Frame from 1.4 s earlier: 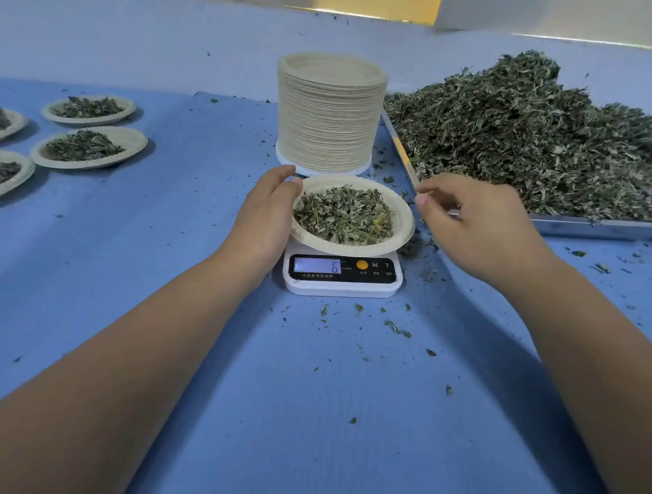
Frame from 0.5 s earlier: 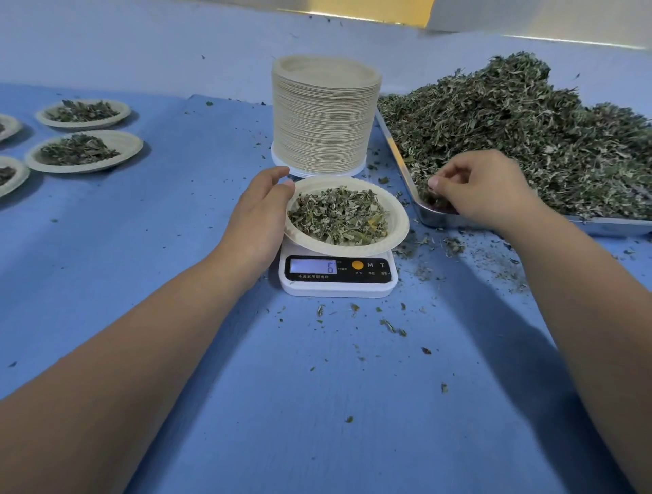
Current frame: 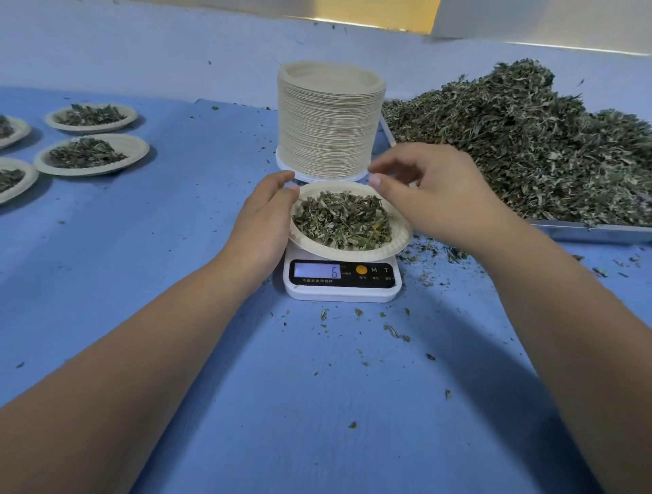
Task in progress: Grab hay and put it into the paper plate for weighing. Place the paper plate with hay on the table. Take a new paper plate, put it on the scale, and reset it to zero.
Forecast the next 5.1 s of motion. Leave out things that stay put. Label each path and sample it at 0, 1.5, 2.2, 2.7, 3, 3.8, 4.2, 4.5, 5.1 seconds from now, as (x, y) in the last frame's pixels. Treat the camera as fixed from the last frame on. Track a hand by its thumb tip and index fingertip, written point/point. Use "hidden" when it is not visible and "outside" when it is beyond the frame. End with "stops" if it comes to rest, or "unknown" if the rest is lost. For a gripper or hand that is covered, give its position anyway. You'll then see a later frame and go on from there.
paper plate with hay: (346, 220) outside outside outside hidden hidden hidden hidden hidden
paper plate: (331, 78) (331, 78) (331, 78) (331, 78) (331, 78) (349, 76) (354, 66) (350, 73) (353, 191)
left hand: (290, 184)/(296, 169) outside (218, 153)/(219, 132) (334, 100)/(342, 87) (329, 99)/(337, 111) (313, 84)/(323, 96) (320, 79)/(341, 50) (311, 77)/(323, 75) (286, 184)/(305, 176)
right hand: (375, 175)/(369, 170) outside (263, 179)/(260, 165) (411, 189)/(424, 197) (415, 186)/(428, 198) (413, 195)/(432, 219) (412, 196)/(432, 218) (411, 196)/(431, 216) (423, 189)/(441, 206)

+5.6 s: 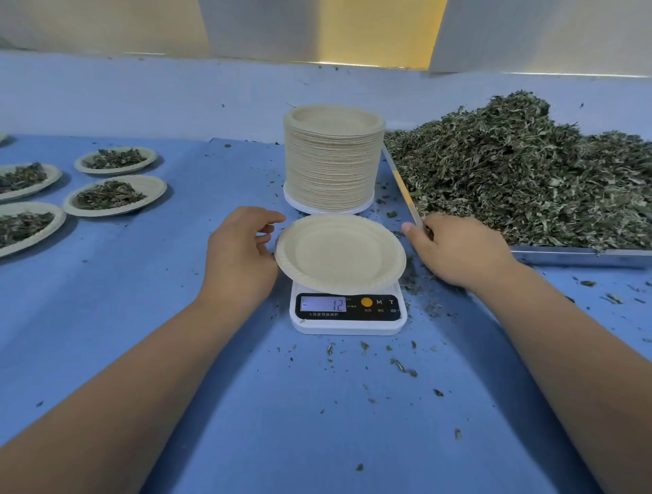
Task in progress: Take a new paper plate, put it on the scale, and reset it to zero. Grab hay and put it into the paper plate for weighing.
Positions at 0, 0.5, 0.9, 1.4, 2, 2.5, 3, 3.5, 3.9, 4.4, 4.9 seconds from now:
handful of hay: hidden (442, 220) (433, 212) (363, 182) (340, 254) (340, 254) (340, 254) hidden hidden hidden hidden
handful of hay: hidden hidden hidden hidden hidden (435, 212) (429, 200) (335, 234) (345, 233) (345, 233) hidden
left hand: (269, 242)/(283, 217) (260, 230)/(275, 215) (274, 223)/(286, 213) (280, 224)/(289, 212) (283, 224)/(293, 213) (283, 225)/(294, 214) (283, 225)/(295, 214) (282, 225)/(295, 216) (283, 224)/(294, 216) (286, 226)/(294, 215) (305, 228)/(308, 211)
right hand: (410, 224)/(435, 242) (415, 214)/(442, 241) (428, 186)/(447, 213) (353, 137)/(366, 172) (402, 208)/(423, 225) (408, 214)/(437, 241) (422, 162)/(433, 198) (310, 200)/(320, 217) (400, 187)/(401, 202) (413, 219)/(438, 243) (326, 230)/(326, 211)

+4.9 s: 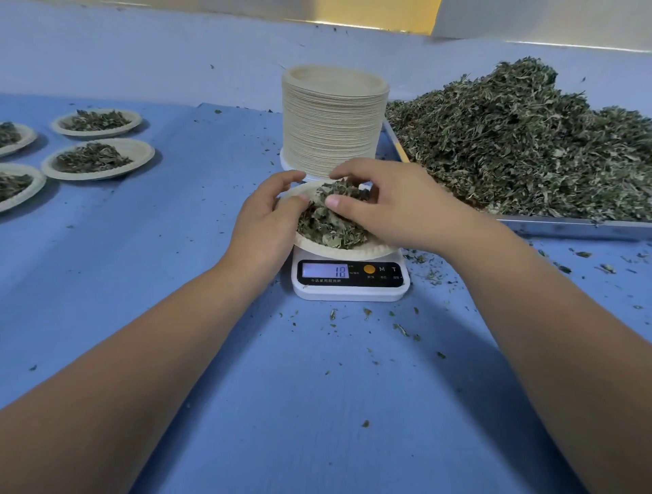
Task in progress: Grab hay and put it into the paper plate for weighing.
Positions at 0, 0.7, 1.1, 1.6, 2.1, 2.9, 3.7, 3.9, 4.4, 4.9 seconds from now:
paper plate: (344, 219) (344, 219) (344, 219) (344, 219) (344, 219) (344, 219) (344, 219) (344, 219) (343, 220) (217, 195)
small clump of hay: (342, 195) (366, 154) (456, 187) hidden hidden hidden hidden hidden hidden hidden
small clump of hay: hidden hidden hidden hidden (334, 207) (342, 174) (460, 183) hidden hidden hidden
left hand: (308, 193)/(310, 175) (289, 188)/(304, 168) (289, 187)/(300, 171) (291, 191)/(305, 174) (293, 191)/(306, 176) (297, 190)/(310, 177) (294, 190)/(309, 177) (294, 191)/(309, 179) (294, 191)/(304, 180) (156, 182)/(167, 162)
right hand: (331, 194)/(329, 175) (367, 147)/(372, 130) (453, 177)/(454, 160) (408, 183)/(400, 182) (333, 207)/(329, 204) (355, 161)/(358, 163) (473, 175)/(469, 169) (454, 174)/(445, 164) (391, 201)/(386, 214) (237, 228)/(253, 213)

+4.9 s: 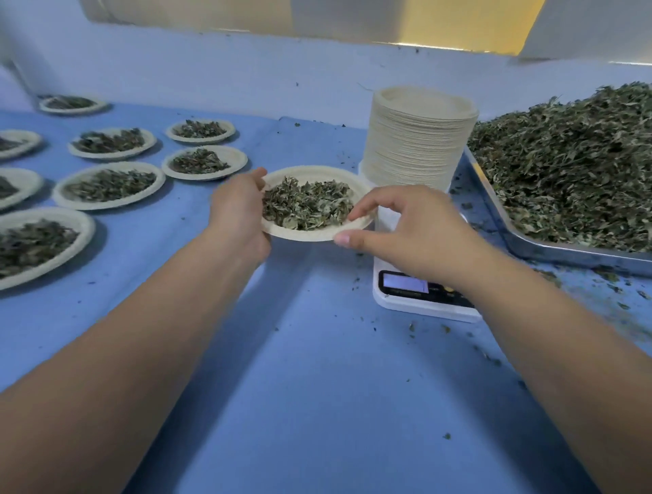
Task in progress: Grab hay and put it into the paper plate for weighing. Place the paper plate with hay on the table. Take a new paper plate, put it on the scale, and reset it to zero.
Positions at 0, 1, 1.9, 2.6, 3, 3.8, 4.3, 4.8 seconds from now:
paper plate: (313, 203) (260, 140) stops
paper plate: (425, 104) (425, 104) (425, 104) (425, 104) (425, 104) (453, 104) (493, 143) (417, 229)
left hand: (261, 187)/(270, 171) (242, 153)/(249, 157) (304, 116)/(308, 119) (417, 119)/(424, 130) (406, 119)/(421, 124) (422, 114)/(448, 102) (419, 141)/(438, 135) (358, 223)/(380, 212)
right hand: (337, 235)/(350, 223) (255, 149)/(273, 150) (305, 96)/(304, 105) (519, 176)/(515, 172) (494, 204)/(509, 220) (498, 203)/(510, 223) (498, 201)/(522, 232) (497, 207)/(525, 241)

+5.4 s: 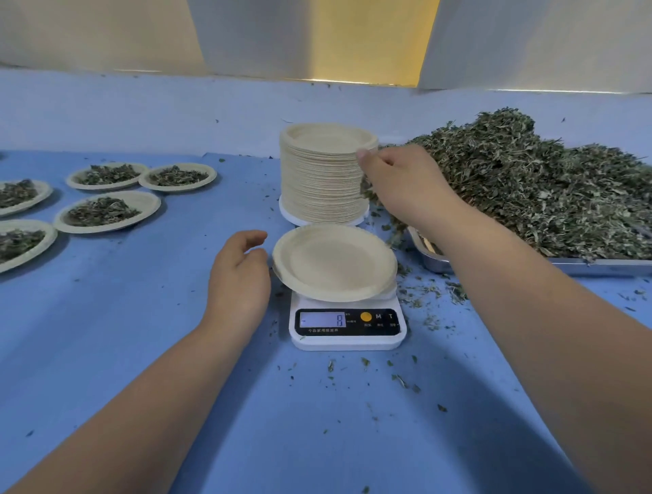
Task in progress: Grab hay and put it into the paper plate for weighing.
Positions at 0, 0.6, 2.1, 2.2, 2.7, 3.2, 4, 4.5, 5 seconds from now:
handful of hay: (375, 191) (326, 225) (333, 261) stops
left hand: (254, 254)/(267, 232) (262, 237)/(274, 231) (261, 237)/(273, 234) (261, 237)/(274, 233) (279, 236)/(280, 215) (281, 237)/(283, 215) (278, 238)/(280, 218) stops
right hand: (361, 150)/(394, 182) (295, 164)/(328, 192) (324, 211)/(329, 220) (340, 204)/(338, 212) (418, 235)/(423, 243) (419, 240)/(423, 246) (394, 217)/(415, 229) (396, 219)/(420, 236) (412, 226)/(447, 253)

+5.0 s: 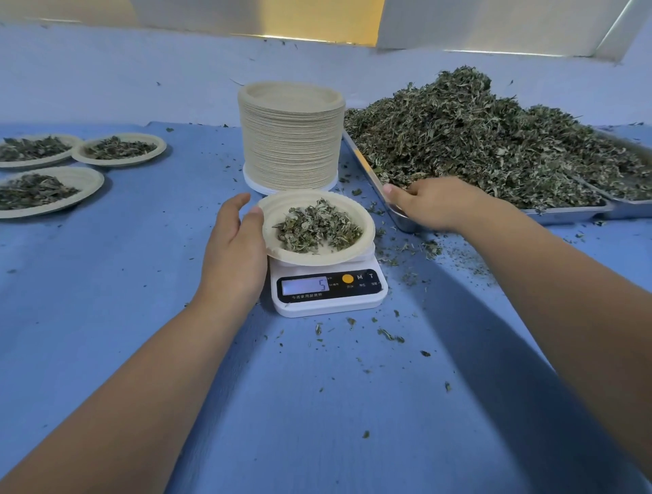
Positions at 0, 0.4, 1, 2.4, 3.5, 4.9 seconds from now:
pinch of hay: hidden (394, 202) (385, 171) (306, 215) stops
left hand: (248, 208)/(247, 189) (246, 208)/(243, 188) (247, 208)/(246, 190) (271, 207)/(287, 186) (280, 209)/(293, 187) (260, 206)/(266, 184)
right hand: (384, 187)/(417, 213) (368, 186)/(401, 215) (367, 142)/(391, 174) (394, 188)/(397, 203) (394, 189)/(405, 203) (405, 194)/(403, 210)

